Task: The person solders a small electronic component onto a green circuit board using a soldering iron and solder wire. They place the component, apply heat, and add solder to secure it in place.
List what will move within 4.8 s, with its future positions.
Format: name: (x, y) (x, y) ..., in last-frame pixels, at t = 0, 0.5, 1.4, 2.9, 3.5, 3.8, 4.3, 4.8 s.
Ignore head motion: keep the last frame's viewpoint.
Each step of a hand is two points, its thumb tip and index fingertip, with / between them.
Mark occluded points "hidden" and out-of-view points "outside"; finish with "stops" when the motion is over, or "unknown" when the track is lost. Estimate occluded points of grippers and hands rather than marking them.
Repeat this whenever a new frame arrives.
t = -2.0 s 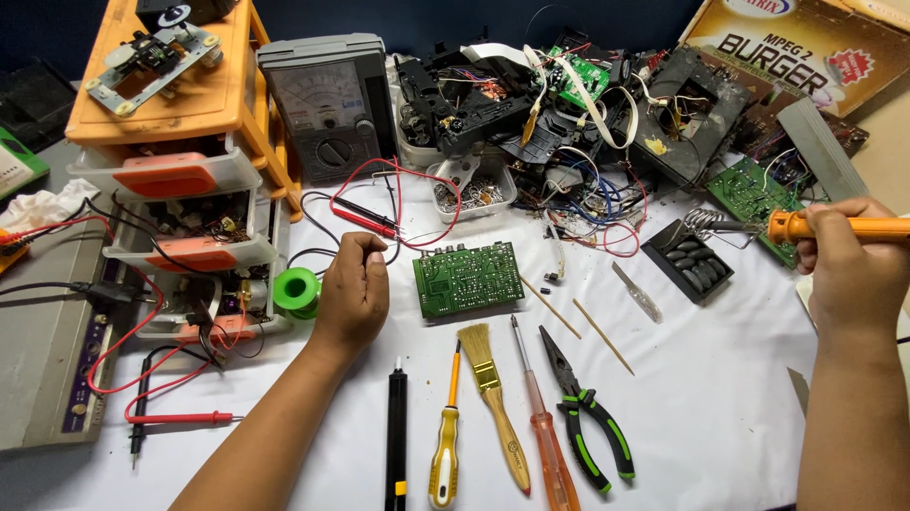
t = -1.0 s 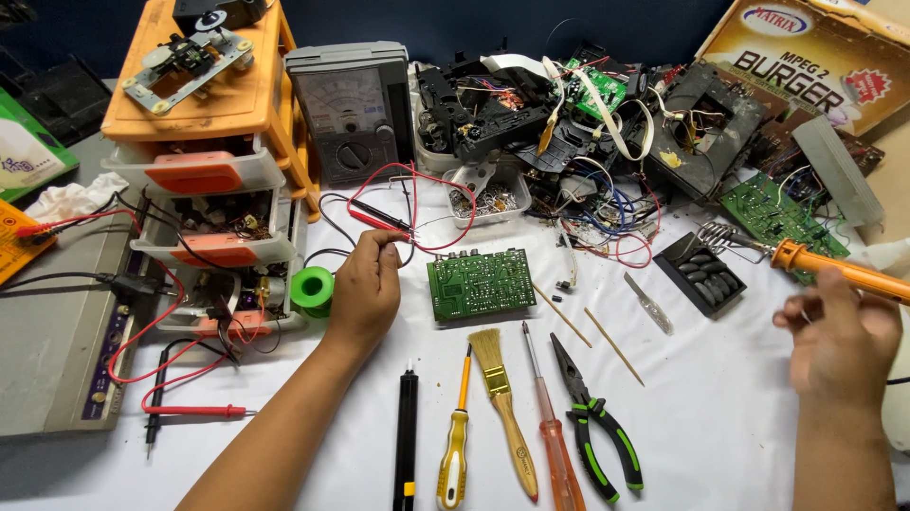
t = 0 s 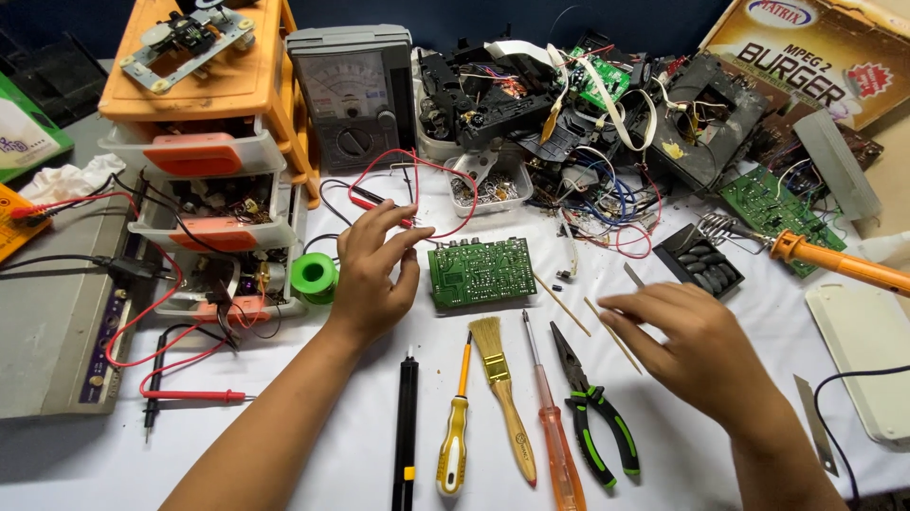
tiny black capacitor: (556, 287) (551, 275) (541, 253) (566, 240) (574, 259) (574, 264) (574, 271) (574, 278)
left hand: (409, 257)/(432, 235) (421, 254)/(434, 233) (429, 261)/(440, 235) (419, 251)/(429, 234) (412, 241)/(421, 238) (392, 237)/(401, 247) (423, 255)/(421, 263) (465, 238)/(474, 216)
right hand: (605, 318)/(602, 307) (565, 297)/(561, 289) (550, 259)/(541, 244) (572, 244)/(568, 234) (587, 260)/(574, 250) (593, 267)/(584, 262) (574, 274)/(563, 263) (578, 255)/(565, 241)

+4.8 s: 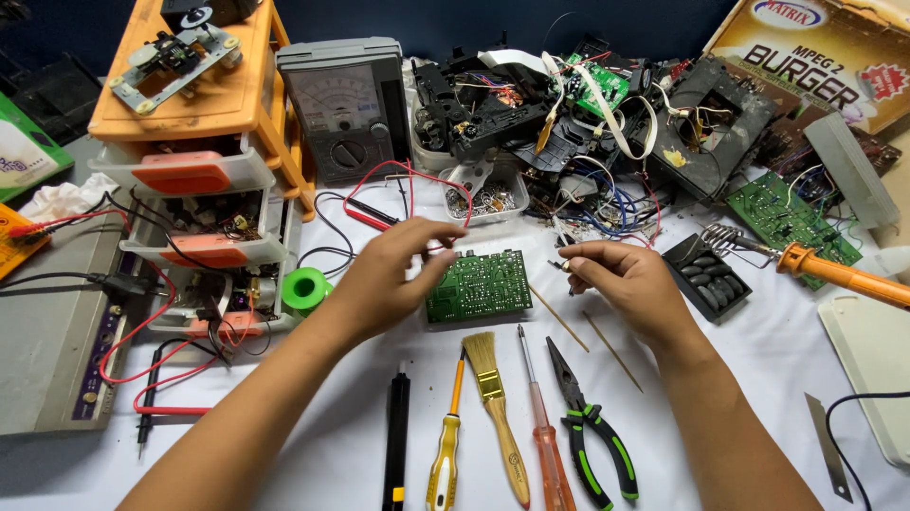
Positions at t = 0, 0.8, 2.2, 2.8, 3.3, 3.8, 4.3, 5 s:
white cable with small connector: (563, 255) (564, 248) (558, 225) (550, 223) (582, 155) (562, 144) hidden hidden
left hand: (454, 254)/(464, 231) (549, 255)/(549, 256) (548, 228)/(552, 232) (544, 228)/(543, 238) (497, 201)/(503, 170) (402, 261)/(414, 231) (383, 284)/(383, 283) (374, 260)/(379, 244)
right hand: (575, 267)/(563, 253) (566, 262)/(560, 252) (565, 234)/(558, 219) (558, 235)/(552, 234) (589, 160)/(590, 159) (575, 153)/(573, 140) (566, 253)/(580, 258) (610, 342)/(612, 302)

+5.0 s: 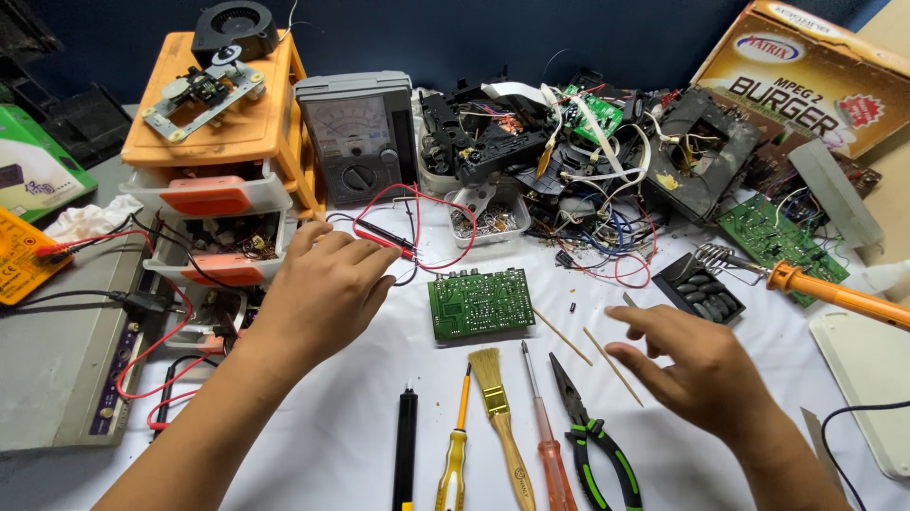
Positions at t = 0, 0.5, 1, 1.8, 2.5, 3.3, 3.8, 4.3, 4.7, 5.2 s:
short metal cutter blade: (630, 301) (630, 301) (630, 301) (636, 300) (558, 263) (527, 233) (523, 234) (501, 232) (487, 233) (485, 233)
left hand: (386, 275)/(390, 260) (408, 275)/(415, 241) (372, 258)/(397, 251) (437, 298)/(453, 274) (480, 347)/(474, 263) (479, 339)/(474, 266) stops
right hand: (612, 353)/(613, 315) (685, 357)/(679, 332) (769, 364)/(772, 371) (660, 329)/(652, 304) (557, 264)/(554, 256) (540, 280)/(533, 269) (540, 282)/(532, 270) (525, 277)/(511, 264) (518, 278)/(503, 266) (517, 278)/(501, 268)

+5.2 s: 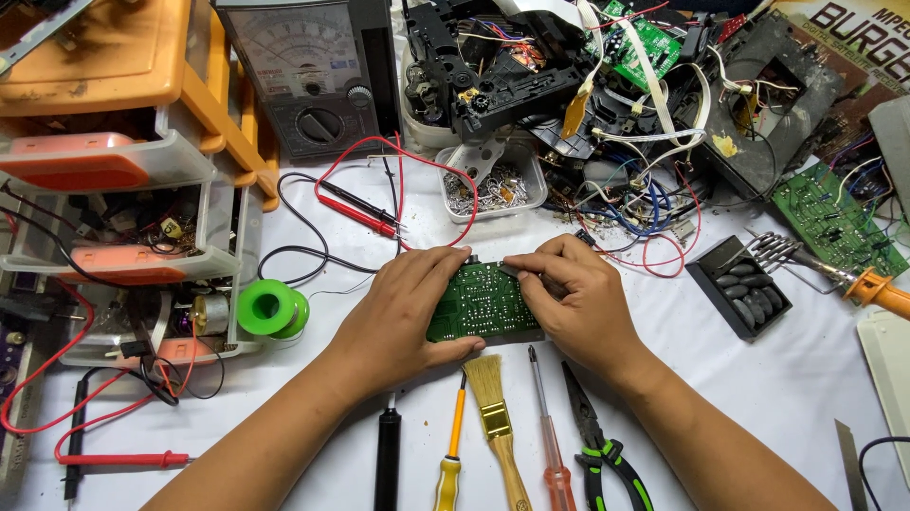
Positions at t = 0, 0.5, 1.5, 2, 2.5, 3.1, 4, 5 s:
short metal cutter blade: (510, 268) (509, 270) (511, 267) (512, 270) (512, 271) (510, 269) (594, 237) (629, 344)
left hand: (478, 343)/(470, 248) (478, 344)/(470, 249) (479, 341)/(469, 249) (480, 343)/(470, 250) (478, 341)/(470, 248) (480, 340)/(471, 248) (477, 342)/(469, 247) (377, 268)/(379, 223)
right hand: (527, 271)/(508, 257) (523, 273)/(508, 262) (524, 271)/(506, 264) (522, 273)/(504, 265) (523, 272)/(506, 263) (523, 270)/(505, 262) (597, 244)/(586, 220) outside

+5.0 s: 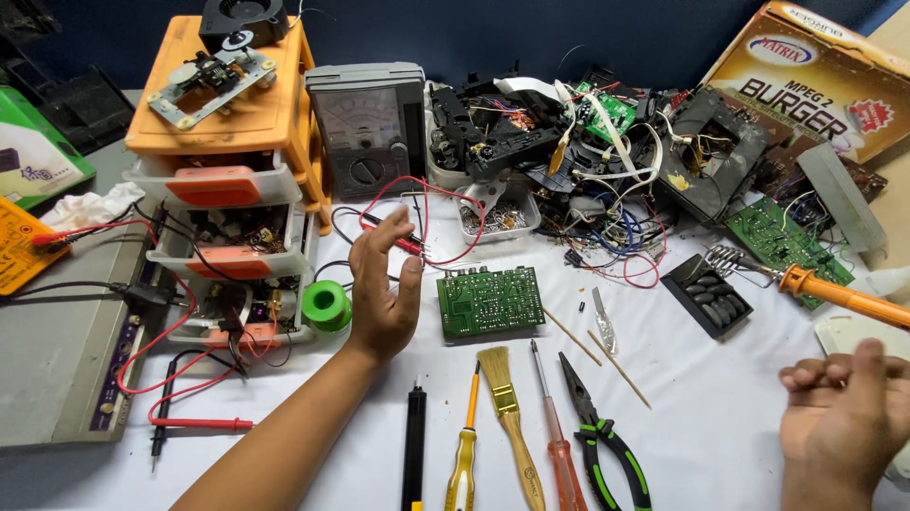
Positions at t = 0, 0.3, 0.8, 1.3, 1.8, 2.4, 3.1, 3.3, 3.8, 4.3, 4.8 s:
orange soldering iron: (808, 284) (808, 281) (875, 293) (800, 279) (680, 255) (655, 279) (639, 257) (626, 269) (609, 286) (601, 290) (595, 299)
thin solder wire: hidden hidden hidden hidden hidden (444, 264) (451, 277) (449, 280) (447, 279) (454, 278) (460, 279)
left hand: (413, 263)/(414, 232) (410, 264)/(399, 219) (406, 232)/(399, 194) (422, 226)/(419, 204) (416, 270)/(419, 268) (429, 255)/(440, 256) (445, 287)/(442, 285) (439, 288)/(429, 289) (437, 286)/(435, 285) (433, 291)/(442, 282) (436, 293)/(443, 281)
right hand: (876, 339)/(871, 363) (871, 308)/(868, 291) (908, 315)/(898, 297) unknown

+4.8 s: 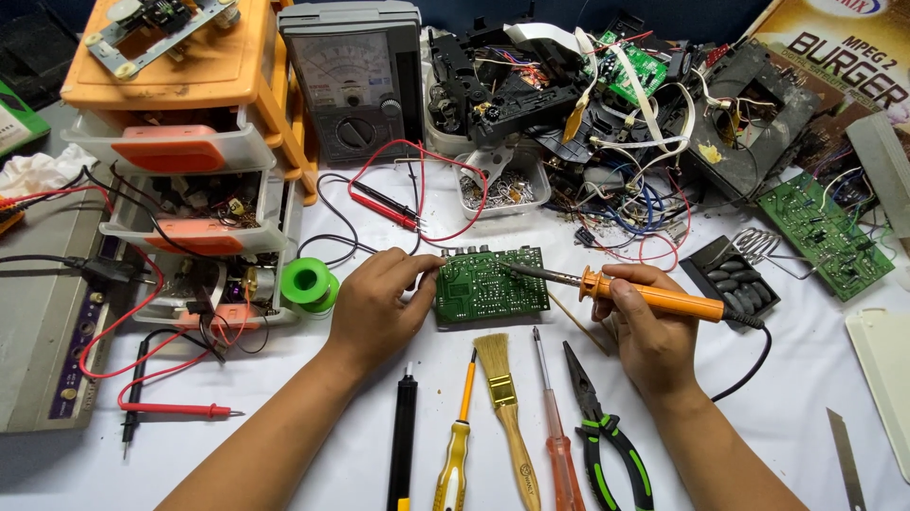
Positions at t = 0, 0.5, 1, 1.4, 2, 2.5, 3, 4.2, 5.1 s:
orange soldering iron: (607, 287) (601, 287) (601, 287) (600, 288) (596, 293) (597, 294) (595, 295) (584, 307) (577, 316)
right hand: (620, 284)/(604, 273) (613, 285)/(596, 279) (612, 286)/(597, 279) (612, 286)/(597, 278) (608, 287)/(595, 282) (610, 287)/(596, 284) (608, 291)/(597, 289) (595, 304)/(589, 299) (593, 312)/(588, 312)

